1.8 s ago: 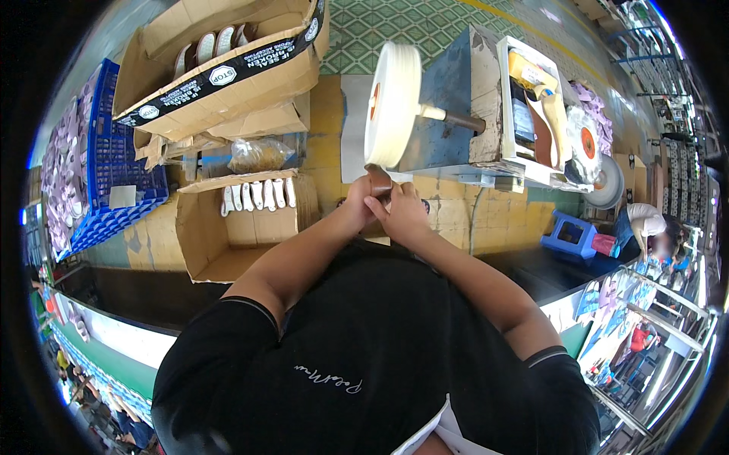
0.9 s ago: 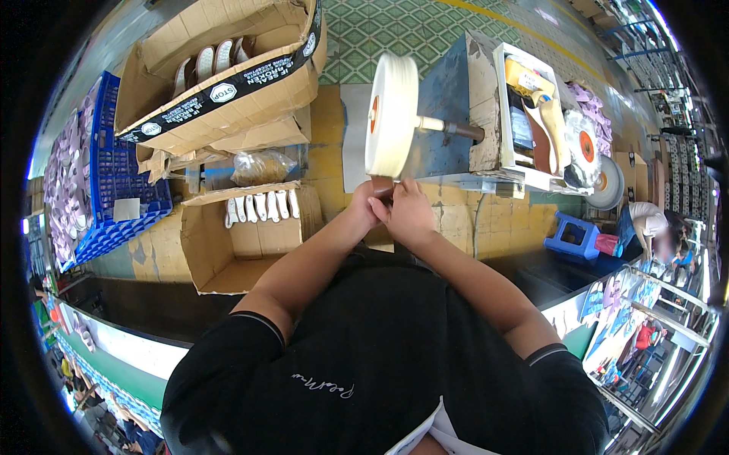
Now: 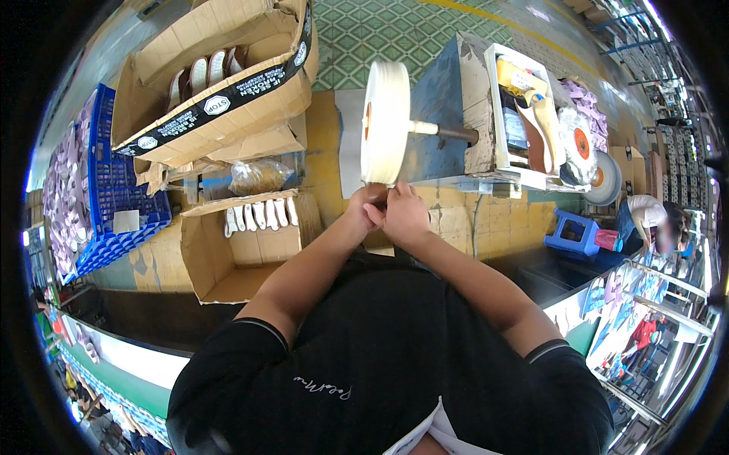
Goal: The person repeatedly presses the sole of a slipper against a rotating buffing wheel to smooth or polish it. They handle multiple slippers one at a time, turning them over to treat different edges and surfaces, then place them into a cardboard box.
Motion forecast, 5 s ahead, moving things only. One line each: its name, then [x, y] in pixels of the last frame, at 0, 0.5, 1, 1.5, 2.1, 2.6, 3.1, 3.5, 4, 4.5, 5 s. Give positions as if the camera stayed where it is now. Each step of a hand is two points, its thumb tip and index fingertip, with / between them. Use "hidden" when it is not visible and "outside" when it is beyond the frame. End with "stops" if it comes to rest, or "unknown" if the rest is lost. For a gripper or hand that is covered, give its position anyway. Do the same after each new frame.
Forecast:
brown wedge sole with white perforated face: [378, 195] [377, 229] [401, 229] [382, 226] [377, 198] [377, 196] [374, 197] [383, 209] [419, 211] [429, 220] [439, 228]
left hand: [381, 182]/[390, 187] [364, 213]/[377, 208] [370, 250]/[379, 221] [366, 250]/[369, 224] [376, 196]/[364, 198] [377, 194]/[366, 199] [375, 200]/[363, 205] [368, 237]/[366, 210] [389, 262]/[390, 224] [422, 252]/[395, 154] [415, 253]/[422, 192]
right hand: [366, 207]/[390, 197] [393, 258]/[394, 222] [424, 220]/[406, 179] [391, 227]/[373, 223] [382, 189]/[366, 197] [381, 188]/[366, 196] [379, 192]/[362, 199] [405, 217]/[377, 214] [409, 245]/[417, 165] [423, 260]/[422, 159] [417, 296]/[441, 165]

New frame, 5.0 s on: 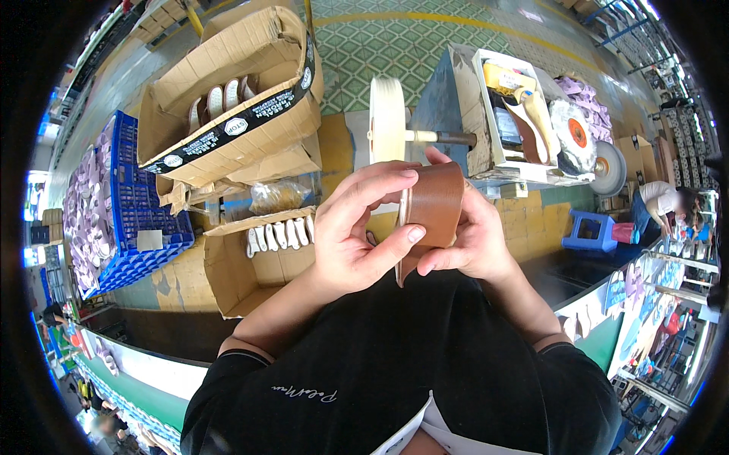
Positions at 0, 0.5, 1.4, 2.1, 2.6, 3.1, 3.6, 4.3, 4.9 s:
brown wedge sole with white perforated face: [431, 210] [418, 217] [415, 210] [415, 197] [425, 194] [426, 207] [419, 218] [405, 219] [403, 221]
left hand: [411, 235]/[408, 176] [405, 214]/[395, 195] [405, 203]/[402, 152] [401, 204]/[391, 138] [421, 221]/[409, 138] [420, 242]/[417, 168] [413, 248]/[407, 185] [394, 216]/[392, 199] [401, 223]/[392, 194]
right hand: [419, 278]/[429, 158] [399, 272]/[416, 176] [415, 236]/[410, 159] [422, 225]/[403, 176] [420, 237]/[418, 157] [418, 255]/[420, 170] [417, 256]/[410, 191] [399, 230]/[389, 223] [412, 228]/[396, 212]

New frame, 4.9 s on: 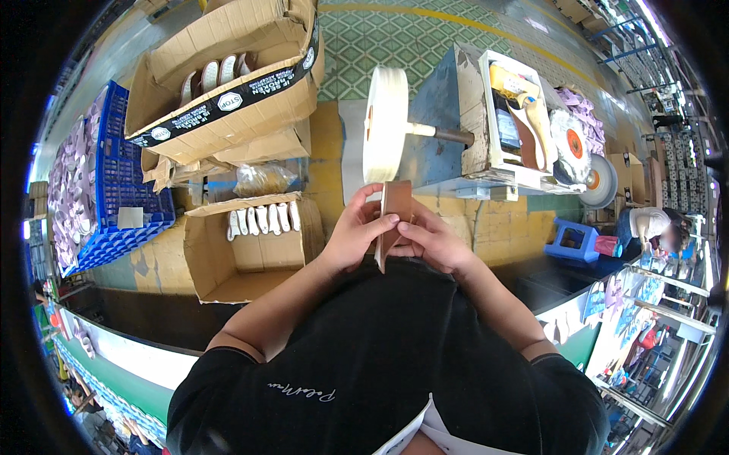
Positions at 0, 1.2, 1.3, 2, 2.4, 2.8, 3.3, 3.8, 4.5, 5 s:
brown wedge sole with white perforated face: [394, 214] [375, 202] [374, 203] [379, 206] [390, 208] [415, 195] [426, 210] [393, 213] [453, 207] [519, 220]
left hand: [392, 216]/[385, 186] [377, 186]/[387, 193] [377, 186]/[388, 193] [382, 192]/[390, 195] [386, 229]/[381, 180] [403, 226]/[397, 153] [411, 232]/[413, 164] [346, 162]/[399, 162] [393, 165]/[437, 166] [472, 189]/[493, 183]
right hand: [404, 222]/[388, 205] [390, 187]/[371, 197] [390, 188]/[372, 197] [394, 191]/[379, 202] [399, 230]/[384, 187] [415, 238]/[416, 150] [417, 257]/[433, 151] [397, 254]/[417, 159] [472, 205]/[442, 178] [526, 235]/[516, 184]

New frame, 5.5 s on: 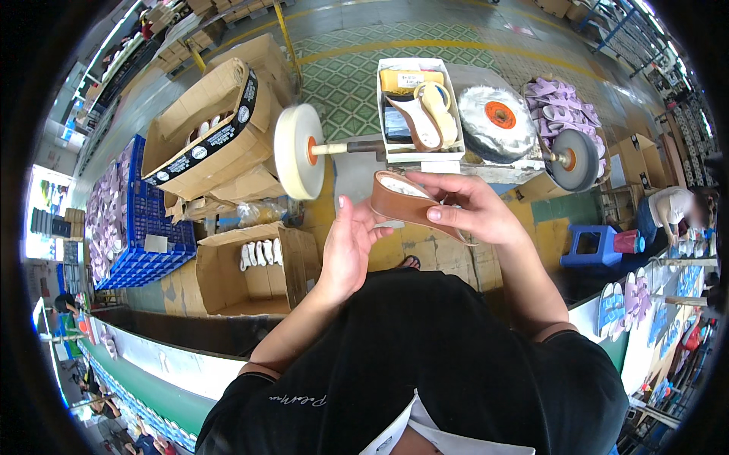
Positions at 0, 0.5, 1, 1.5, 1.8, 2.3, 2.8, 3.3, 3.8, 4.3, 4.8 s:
brown wedge sole with white perforated face: [410, 205] [385, 210] [384, 235] [361, 192] [381, 147] [420, 123] stops
brown wedge sole with smooth white face: [417, 119] [417, 119] [417, 119] [411, 116] [435, 113] [474, 158] [397, 193] [393, 220] [394, 232] [397, 246] [403, 257]
left hand: [337, 196]/[389, 194] [393, 222]/[367, 183] [342, 204]/[375, 205] [349, 195]/[370, 193] [379, 151]/[377, 142] [417, 142]/[405, 131] [373, 183]/[397, 172] [373, 200]/[397, 188] [388, 206]/[406, 197] [394, 215]/[408, 210] [393, 205]/[419, 221]
right hand: [425, 215]/[410, 176] [400, 225]/[390, 199] [398, 261]/[383, 221] [413, 142]/[425, 121] [450, 119]/[448, 126] [495, 173]/[486, 171] [425, 212]/[418, 199] [406, 220]/[390, 209] [413, 235]/[407, 227] [419, 241]/[417, 233] [427, 240]/[426, 233]

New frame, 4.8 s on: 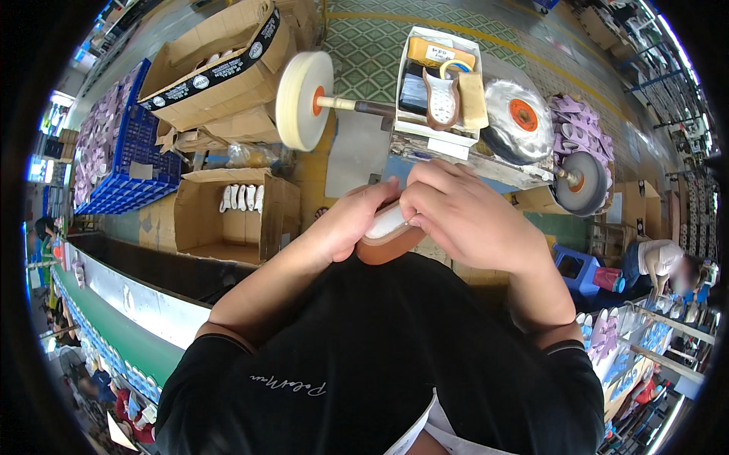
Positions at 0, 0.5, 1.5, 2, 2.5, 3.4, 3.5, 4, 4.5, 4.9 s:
brown wedge sole with smooth white face: [390, 232] [387, 236] [369, 202] [303, 154] [261, 183] [306, 175] [309, 172] [313, 166] stops
left hand: [392, 175]/[414, 197] [372, 155]/[406, 213] [345, 158]/[379, 182] [289, 140]/[320, 138] [273, 163]/[297, 171] [309, 180]/[325, 177] [312, 177]/[328, 173] [312, 163]/[329, 163] stops
right hand: [420, 220]/[422, 212] [406, 228]/[404, 222] [427, 156]/[423, 154] [350, 180]/[350, 150] [304, 174]/[281, 147] [296, 188]/[312, 186] [304, 181]/[316, 181] [307, 171]/[318, 174] stops

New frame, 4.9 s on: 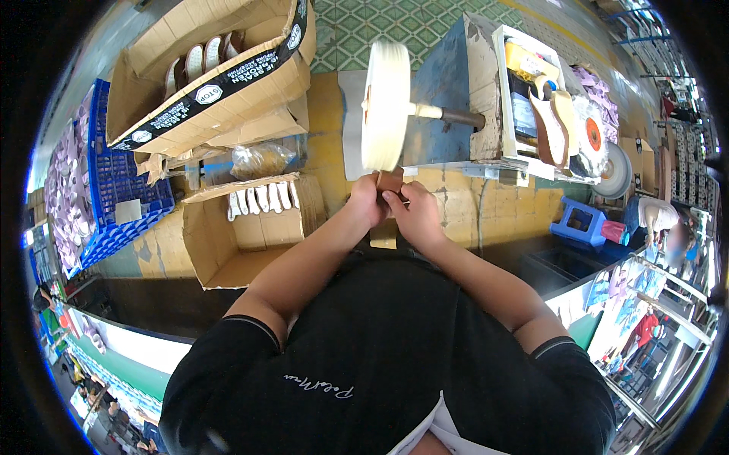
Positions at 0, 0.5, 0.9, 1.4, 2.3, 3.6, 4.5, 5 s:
brown wedge sole with smooth white face: [390, 183] [392, 179] [393, 179] [396, 178] [456, 198] [410, 196] [398, 178] [394, 180]
left hand: [379, 173]/[394, 171] [382, 168]/[396, 167] [384, 169]/[399, 166] [385, 167]/[402, 164] [427, 172]/[457, 154] [394, 184]/[420, 191] [382, 169]/[405, 169] [381, 171]/[403, 167]
right hand: [386, 194]/[396, 196] [389, 192]/[398, 194] [392, 193]/[402, 197] [394, 191]/[404, 194] [443, 262]/[463, 230] [412, 223]/[413, 212] [400, 187]/[402, 185] [398, 187]/[401, 183]

